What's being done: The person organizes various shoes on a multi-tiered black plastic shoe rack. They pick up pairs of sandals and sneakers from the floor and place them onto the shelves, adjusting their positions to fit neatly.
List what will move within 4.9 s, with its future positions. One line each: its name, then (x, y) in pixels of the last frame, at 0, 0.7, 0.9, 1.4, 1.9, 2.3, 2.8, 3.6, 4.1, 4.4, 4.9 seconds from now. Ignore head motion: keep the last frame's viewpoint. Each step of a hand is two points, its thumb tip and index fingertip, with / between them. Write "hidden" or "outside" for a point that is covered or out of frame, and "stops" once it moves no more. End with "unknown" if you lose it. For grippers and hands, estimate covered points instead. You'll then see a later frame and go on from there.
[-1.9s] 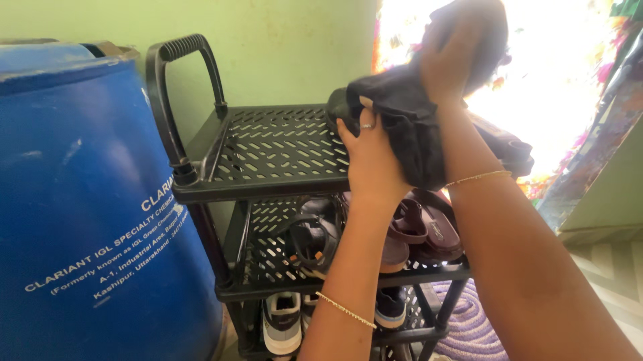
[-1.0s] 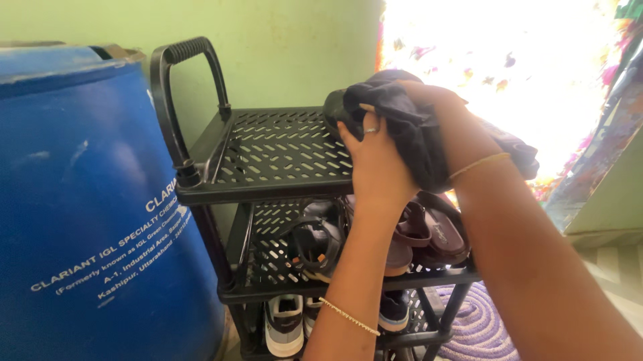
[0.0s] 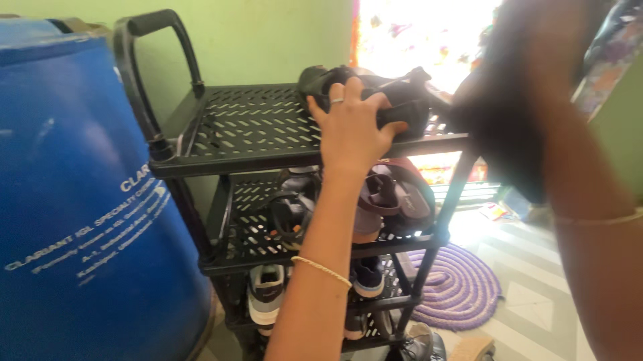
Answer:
black cloth: (401, 121) (434, 153) (439, 154) (416, 108) (399, 88) (401, 100) (445, 107) (404, 152) (392, 168) (425, 155) (558, 120)
black strapped shoe: (323, 88) (323, 89) (319, 86) (281, 79) (269, 77) (262, 80) (269, 79) (276, 77) (275, 76) (280, 76) (317, 73)
black strapped shoe: (397, 102) (394, 97) (388, 96) (338, 102) (337, 102) (333, 105) (336, 100) (336, 93) (333, 92) (334, 97) (371, 91)
left hand: (404, 128)/(383, 107) (404, 129)/(376, 113) (408, 120)/(369, 111) (342, 127)/(309, 117) (338, 122)/(309, 111) (336, 125)/(306, 113) (337, 123)/(304, 109) (337, 114)/(306, 103) (337, 110)/(307, 102) (337, 114)/(308, 107) (384, 110)/(359, 98)

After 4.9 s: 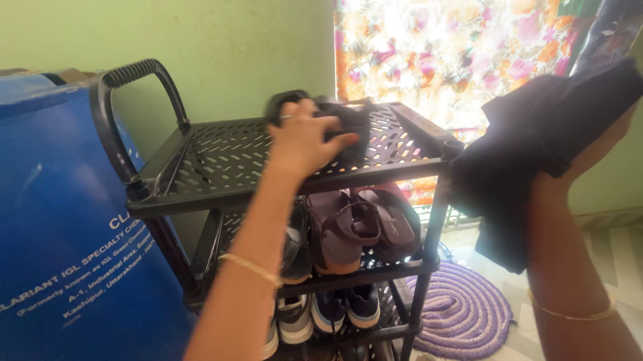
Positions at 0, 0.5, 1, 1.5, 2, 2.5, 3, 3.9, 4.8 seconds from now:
black cloth: (527, 145) (456, 92) (264, 141) (285, 133) (235, 140) (198, 157) (206, 155) (249, 174) (205, 148)
black strapped shoe: (291, 112) (319, 112) (345, 112) (343, 117) stops
black strapped shoe: (347, 125) (378, 125) (415, 124) stops
left hand: (356, 143)/(335, 132) (377, 81)/(344, 49) (321, 146)/(289, 115) (322, 139)/(313, 115) (257, 127)/(224, 114) (224, 147)/(201, 154) (261, 141)/(248, 143) (258, 120)/(245, 105) (221, 129)/(207, 119)
right hand: (577, 70)/(578, 64) (324, 39)/(333, 36) (324, 83)/(319, 69) (326, 94)/(336, 94) (328, 92)/(339, 96) (331, 89)/(344, 95) (337, 86)/(351, 93) (336, 88)/(345, 94) (336, 88)/(343, 93)

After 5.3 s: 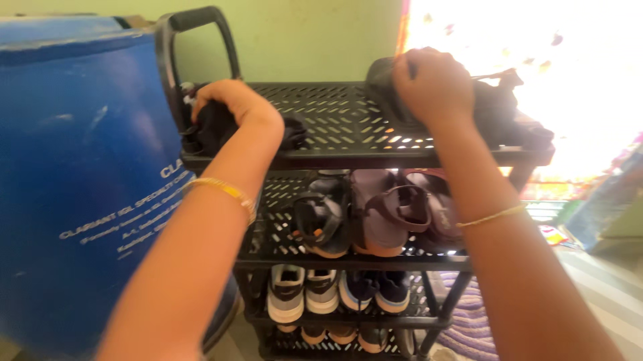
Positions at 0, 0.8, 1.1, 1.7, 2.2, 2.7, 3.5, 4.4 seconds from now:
black cloth: (226, 125) (297, 118) (291, 115) (271, 101) (303, 90) (234, 97) (289, 87) (256, 93)
left hand: (207, 113)/(200, 117) (336, 135)/(365, 104) (330, 113)/(343, 86) (284, 95)/(280, 82) (314, 105)/(310, 75) (240, 97)/(227, 91) (327, 101)/(304, 84) (295, 112)/(271, 119)

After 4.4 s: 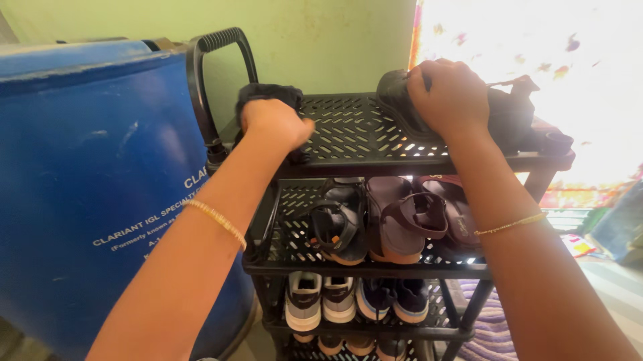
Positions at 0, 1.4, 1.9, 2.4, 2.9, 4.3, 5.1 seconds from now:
black cloth: (269, 105) (241, 136) (320, 100) (312, 123) (286, 109) (241, 134) (318, 123)
left hand: (307, 124)/(284, 130) (271, 137)/(265, 139) (340, 48)/(318, 64) (315, 83)/(284, 63) (342, 119)/(328, 102) (303, 139)/(292, 141) (332, 97)/(331, 69)

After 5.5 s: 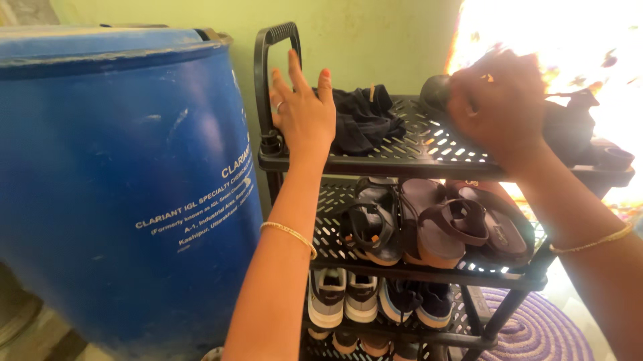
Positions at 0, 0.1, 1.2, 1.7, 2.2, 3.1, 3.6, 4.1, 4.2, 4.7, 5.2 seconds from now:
black cloth: (360, 120) (360, 120) (379, 108) (388, 131) stops
black lace-up shoe: hidden hidden hidden outside outside outside outside outside outside outside (347, 53)
black lace-up shoe: hidden hidden hidden outside outside outside outside outside outside outside (472, 89)
left hand: (326, 76)/(291, 55) (326, 71)/(287, 60) (338, 76)/(318, 73) (362, 130)/(342, 115) (440, 251)/(410, 215) outside outside outside outside outside (367, 122)/(368, 118)
right hand: (457, 85)/(460, 83) (396, 118)/(394, 101) (358, 129)/(377, 126) (418, 209)/(414, 148) (496, 302)/(478, 265) outside outside outside outside outside (436, 118)/(451, 57)

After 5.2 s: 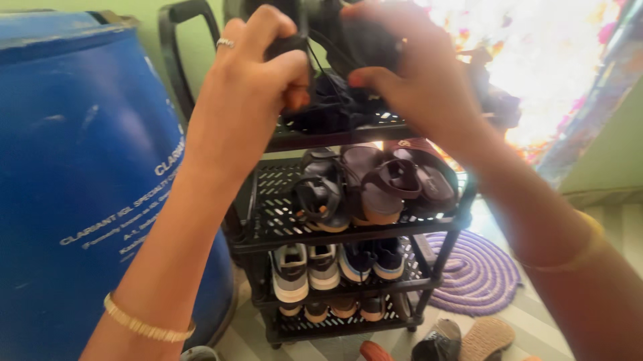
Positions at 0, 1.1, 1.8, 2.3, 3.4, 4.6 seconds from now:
black cloth: (332, 105) (332, 105) (310, 136) (329, 122) (347, 96) (334, 62)
black lace-up shoe: (266, 25) (266, 82) (250, 95) stops
black lace-up shoe: (357, 35) (325, 56) (387, 73) (336, 48) (272, 58) (249, 68)
left hand: (296, 93)/(295, 88) (257, 85)/(253, 59) (380, 79)/(369, 44) (346, 78)/(303, 49) (321, 76)/(290, 68) (312, 80)/(278, 68)
right hand: (361, 82)/(364, 22) (323, 46)/(329, 62) (311, 152)/(303, 122) (298, 154)/(305, 127) (339, 56)/(346, 32) (318, 36)/(319, 17)

